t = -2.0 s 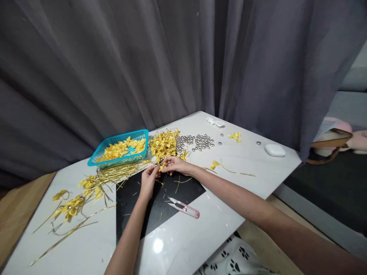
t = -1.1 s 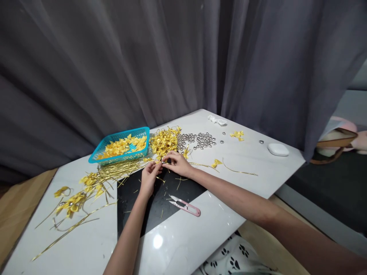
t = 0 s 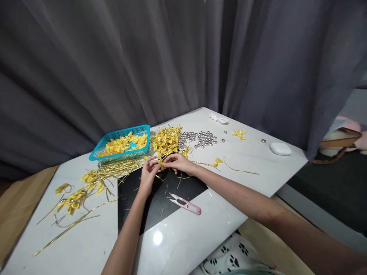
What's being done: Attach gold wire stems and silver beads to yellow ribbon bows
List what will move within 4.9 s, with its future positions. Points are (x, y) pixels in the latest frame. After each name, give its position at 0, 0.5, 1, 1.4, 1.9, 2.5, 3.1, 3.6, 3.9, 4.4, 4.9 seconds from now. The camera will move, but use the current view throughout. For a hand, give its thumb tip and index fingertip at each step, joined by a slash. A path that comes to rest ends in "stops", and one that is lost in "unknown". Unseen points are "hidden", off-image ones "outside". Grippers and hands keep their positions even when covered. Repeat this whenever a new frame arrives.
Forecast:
yellow ribbon bow with silver bead: (161, 164) (160, 162) (161, 161) (161, 160) (161, 161) (162, 166) (171, 150) (171, 137) hidden hidden hidden
left hand: (162, 164)/(157, 157) (158, 161)/(159, 158) (159, 160)/(160, 157) (159, 161)/(159, 158) (157, 161)/(158, 159) (158, 161)/(159, 159) (160, 163)/(159, 160) (160, 160)/(161, 162) (165, 159)/(165, 163) stops
right hand: (163, 162)/(163, 164) (162, 161)/(162, 162) (164, 157)/(163, 160) (163, 161)/(164, 165) (163, 161)/(163, 165) (161, 167)/(161, 165) (166, 148)/(167, 146) (168, 139)/(166, 136) (176, 124)/(176, 122) (172, 126)/(172, 125) unknown

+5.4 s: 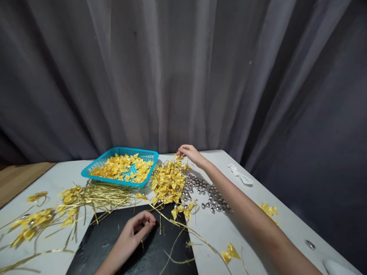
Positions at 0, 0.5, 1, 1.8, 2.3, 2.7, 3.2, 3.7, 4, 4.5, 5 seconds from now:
yellow ribbon bow with silver bead and gold loop: (178, 158) (168, 196) (170, 200) (165, 207) (164, 206) (165, 206) (164, 209) (146, 200) (145, 197) (143, 196) (147, 201)
yellow ribbon bow with silver bead and gold loop: hidden hidden hidden hidden hidden hidden hidden hidden hidden (171, 177) (165, 190)
left hand: (157, 222)/(154, 224) (170, 199)/(170, 185) (167, 201)/(164, 201) (166, 199)/(164, 201) (163, 198)/(161, 200) (166, 199)/(161, 201) (168, 204)/(161, 199) (150, 191)/(141, 186) (148, 189)/(147, 190) (144, 188)/(147, 186) (149, 191)/(149, 191)
right hand: (175, 147)/(174, 148) (176, 171)/(177, 175) (166, 205)/(168, 199) (163, 214)/(162, 200) (161, 215)/(162, 199) (164, 214)/(165, 199) (164, 216)/(165, 200) (187, 187)/(189, 182) (176, 185)/(175, 181) (166, 177)/(168, 176) (163, 184)/(166, 185)

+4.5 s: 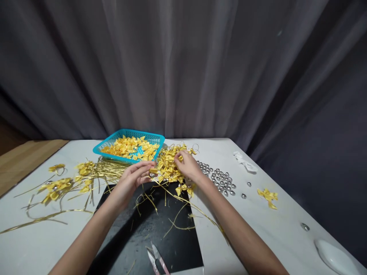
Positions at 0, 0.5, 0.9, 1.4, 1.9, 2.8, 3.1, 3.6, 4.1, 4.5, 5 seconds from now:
yellow ribbon bow with silver bead and gold loop: (153, 171) (157, 176) (155, 172) (156, 174) (155, 181) (154, 183) (153, 182) (151, 181) (146, 176) (145, 175) (146, 181)
yellow ribbon bow with silver bead and gold loop: (178, 159) (173, 168) (171, 172) (170, 172) (166, 176) (167, 173) (166, 171) (168, 172) (167, 172) (165, 172) (161, 181)
left hand: (154, 164)/(156, 163) (158, 167)/(157, 168) (154, 165)/(157, 162) (157, 167)/(159, 164) (165, 170)/(161, 178) (164, 171)/(158, 180) (161, 171)/(160, 175) (160, 169)/(160, 168) (148, 167)/(151, 163) (146, 166)/(150, 161) (153, 166)/(156, 165)
right hand: (173, 158)/(175, 158) (171, 163)/(174, 164) (170, 170)/(173, 170) (171, 165)/(174, 167) (160, 170)/(162, 177) (157, 180)/(165, 181) (163, 175)/(164, 176) (169, 170)/(171, 169) (168, 177)/(170, 175) (170, 175)/(171, 175) (164, 181)/(167, 180)

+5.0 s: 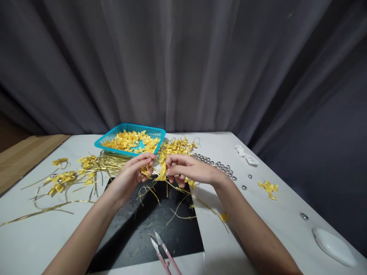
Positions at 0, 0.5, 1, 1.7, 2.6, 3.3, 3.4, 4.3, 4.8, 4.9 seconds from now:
yellow ribbon bow with silver bead and gold loop: (147, 173) (151, 178) (150, 181) (151, 181) (152, 166) (160, 165) (161, 168) (164, 171) (171, 176) (167, 181)
yellow ribbon bow with silver bead and gold loop: (162, 173) (163, 170) (161, 171) (163, 171) (182, 149) (178, 151) (176, 152) (182, 165) (181, 173) (177, 171)
left hand: (154, 158)/(157, 157) (163, 167)/(164, 171) (162, 170)/(164, 168) (163, 169)/(163, 173) (154, 159)/(161, 153) (159, 161)/(163, 153) (159, 161)/(163, 155) (163, 164)/(166, 161) (177, 176)/(179, 179) (175, 174)/(175, 178)
right hand: (165, 173)/(168, 172) (166, 170)/(167, 172) (164, 174)/(165, 173) (164, 173)/(168, 175) (182, 149)/(181, 146) (180, 149)/(176, 145) (179, 147)/(176, 146) (178, 142)/(171, 159) (169, 153)/(168, 170) (169, 158)/(172, 169)

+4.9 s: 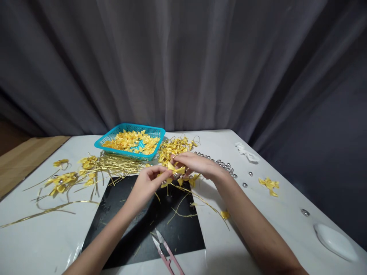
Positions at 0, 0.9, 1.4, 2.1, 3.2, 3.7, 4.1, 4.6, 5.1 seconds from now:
yellow ribbon bow with silver bead and gold loop: (167, 180) (161, 179) (161, 179) (161, 178) (160, 176) (156, 171) (154, 169) (159, 176) (160, 176)
yellow ribbon bow with silver bead and gold loop: (177, 170) (172, 166) (168, 166) (165, 164) (164, 161) (164, 163) (165, 165) (167, 168) (169, 164)
left hand: (174, 172)/(175, 177) (167, 167)/(168, 173) (168, 169)/(169, 172) (166, 167)/(168, 172) (167, 165)/(166, 171) (168, 166)/(166, 170) (166, 165)/(168, 167) (165, 165)/(164, 173) (167, 166)/(166, 173)
right hand: (169, 157)/(172, 168) (176, 167)/(173, 150) (170, 165)/(169, 167) (168, 172)/(168, 171) (168, 168)/(167, 165) (167, 168)/(170, 162) (163, 167)/(168, 161) (165, 168)/(170, 177) (163, 162)/(168, 166)

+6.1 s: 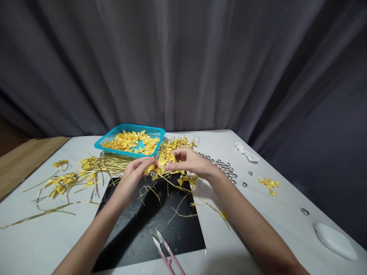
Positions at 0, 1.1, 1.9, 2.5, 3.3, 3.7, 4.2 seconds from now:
yellow ribbon bow with silver bead and gold loop: (153, 171) (156, 169) (157, 174) (158, 171) (148, 184) (132, 202) (132, 198)
yellow ribbon bow with silver bead and gold loop: (164, 164) (171, 161) (169, 167) (169, 164) (178, 180) (172, 183) (176, 182)
left hand: (156, 157)/(158, 165) (156, 162)/(161, 157) (153, 163)/(159, 153) (157, 168)/(158, 154) (155, 170)/(158, 156) (142, 182)/(160, 173) (138, 184)/(164, 174)
right hand: (165, 174)/(173, 166) (174, 158)/(177, 162) (165, 162)/(171, 158) (167, 158)/(170, 159) (158, 167)/(165, 163) (156, 177)/(166, 174) (163, 179)/(170, 177)

